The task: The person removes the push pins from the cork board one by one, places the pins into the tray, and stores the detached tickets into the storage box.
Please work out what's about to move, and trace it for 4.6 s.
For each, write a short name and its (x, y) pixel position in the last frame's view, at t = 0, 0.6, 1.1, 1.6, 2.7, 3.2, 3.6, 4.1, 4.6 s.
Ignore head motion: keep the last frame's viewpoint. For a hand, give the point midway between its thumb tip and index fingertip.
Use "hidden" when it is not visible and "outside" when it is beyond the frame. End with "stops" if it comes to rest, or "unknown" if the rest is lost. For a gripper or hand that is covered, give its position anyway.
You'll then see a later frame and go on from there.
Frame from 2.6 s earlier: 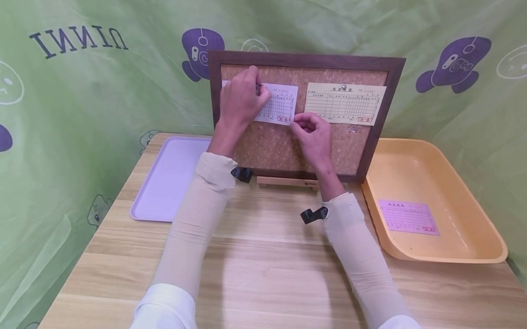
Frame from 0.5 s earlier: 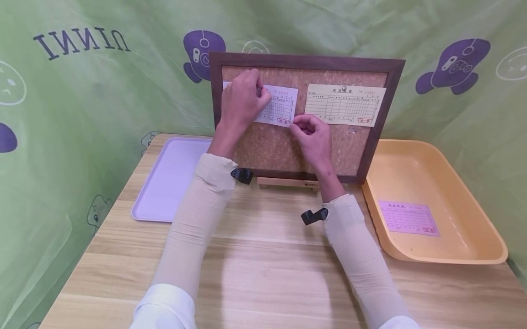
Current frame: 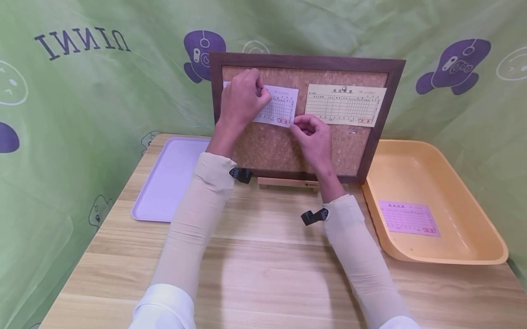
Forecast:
white paper ticket: (263, 106) (262, 105) (263, 105) (262, 106) (263, 106) (264, 107) (263, 109) (268, 117) (272, 125)
left hand: (260, 88) (259, 86) (260, 86) (261, 86) (262, 88) (262, 89) (260, 92) (260, 105) (258, 120)
right hand: (292, 123) (293, 122) (293, 123) (293, 123) (293, 122) (293, 122) (294, 124) (303, 127) (311, 130)

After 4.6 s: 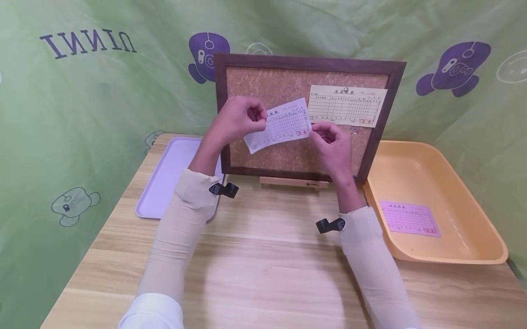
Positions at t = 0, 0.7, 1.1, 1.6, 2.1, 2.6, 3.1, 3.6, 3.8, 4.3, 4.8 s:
white paper ticket: (275, 125) (299, 131) (317, 139) (348, 149) (373, 159) (388, 172) (396, 187) (402, 194) stops
silver push pin: hidden hidden hidden (206, 165) (204, 176) (202, 181) (203, 183) (203, 185) (204, 186) (204, 188) (206, 190)
left hand: (262, 120) (243, 138) (227, 153) (211, 169) (207, 182) (204, 188) stops
right hand: (314, 130) (335, 139) (354, 147) (388, 161) (416, 173) (433, 183) (436, 195) (435, 202) (433, 204) stops

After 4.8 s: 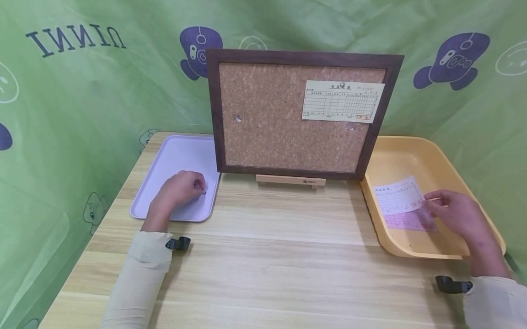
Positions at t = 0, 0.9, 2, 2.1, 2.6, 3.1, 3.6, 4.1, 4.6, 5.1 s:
white paper ticket: (399, 196) (406, 206) stops
left hand: (199, 191) (216, 178) (299, 121) (309, 115) (338, 87) (341, 82) stops
right hand: (429, 202) (434, 195) (384, 123) (383, 118) (383, 90) (382, 86) (380, 90) stops

